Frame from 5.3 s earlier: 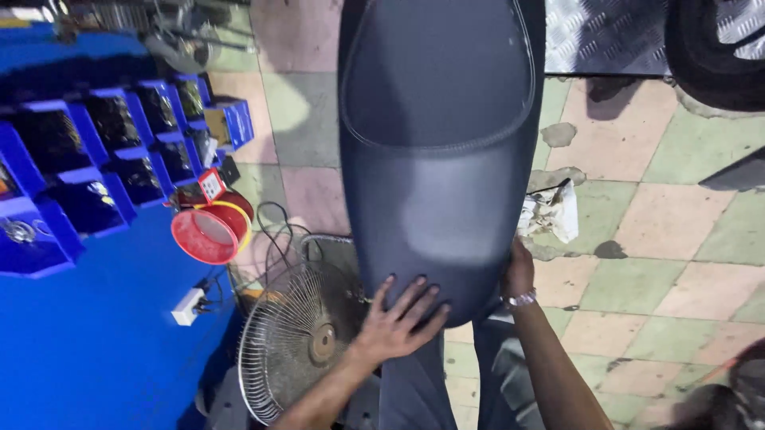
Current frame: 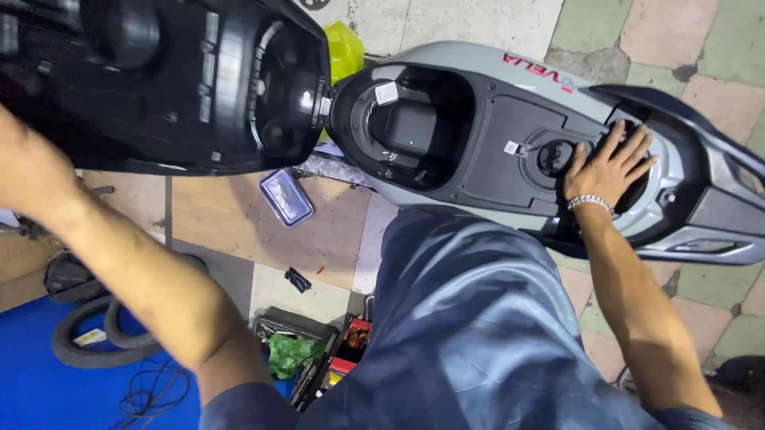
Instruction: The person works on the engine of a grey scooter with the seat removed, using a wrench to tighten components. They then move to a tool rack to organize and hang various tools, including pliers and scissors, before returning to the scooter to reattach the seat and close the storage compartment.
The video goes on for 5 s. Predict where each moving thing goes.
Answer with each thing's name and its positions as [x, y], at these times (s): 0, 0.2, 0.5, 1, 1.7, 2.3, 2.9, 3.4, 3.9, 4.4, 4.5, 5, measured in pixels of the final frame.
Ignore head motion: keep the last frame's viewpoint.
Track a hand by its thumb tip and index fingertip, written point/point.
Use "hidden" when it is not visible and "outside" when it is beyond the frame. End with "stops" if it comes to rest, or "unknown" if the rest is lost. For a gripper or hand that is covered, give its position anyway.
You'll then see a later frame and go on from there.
black scooter seat: hidden [166, 77] [168, 99] stops
black under-seat storage compartment: [478, 141] [479, 144] [480, 139] [483, 134] [480, 140] [481, 150] [490, 155] [480, 150] [487, 164] [484, 151] [484, 156] [488, 144]
right hand: [582, 143]/[623, 123] [581, 151]/[618, 125] [571, 176]/[611, 147] [564, 175]/[598, 143] [679, 410]/[659, 380] [360, 168]/[361, 148] [456, 70]/[455, 63] [444, 72]/[425, 46] [438, 82]/[462, 49] [543, 195]/[560, 180] [545, 192]/[558, 176] [583, 225]/[616, 203]

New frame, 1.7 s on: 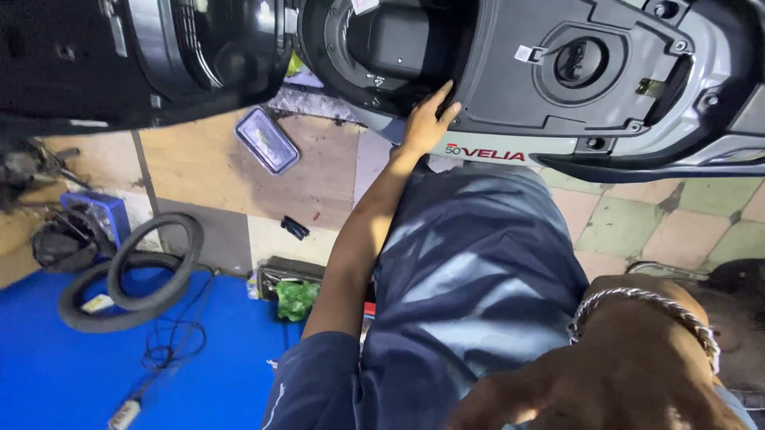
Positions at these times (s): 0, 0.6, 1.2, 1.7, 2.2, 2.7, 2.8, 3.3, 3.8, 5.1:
black under-seat storage compartment: [478, 54] [483, 69] [495, 78] [485, 75] [487, 91] [480, 73] [480, 78] [478, 61] stops
left hand: [458, 103]/[452, 80] [422, 97]/[419, 83] [346, 93]/[313, 84] [341, 96]/[306, 78] [346, 102]/[310, 96] [445, 51]/[447, 29] [509, 66]/[518, 44] [613, 62]/[646, 29] [563, 79]/[598, 60] [572, 70]/[574, 61]
right hand: [681, 331]/[663, 303] [330, 100]/[328, 72] outside outside outside [552, 117]/[573, 97] [554, 113]/[570, 92] [596, 149]/[636, 120] [589, 118]/[614, 92] [568, 82]/[574, 81]

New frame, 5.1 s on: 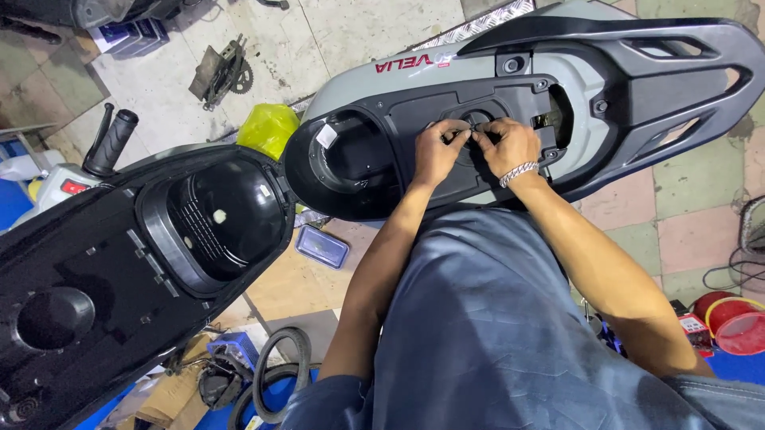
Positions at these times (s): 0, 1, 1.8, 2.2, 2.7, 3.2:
left hand: [467, 130]/[466, 123] [467, 132]/[466, 127] [466, 132]/[465, 126] [458, 156]/[459, 139] [367, 228]/[368, 221] [378, 221]/[381, 216]
right hand: [477, 134]/[483, 129] [477, 118]/[484, 119] [477, 121]/[487, 115] [476, 133]/[484, 116] [411, 225]/[407, 211] [393, 250]/[402, 242]

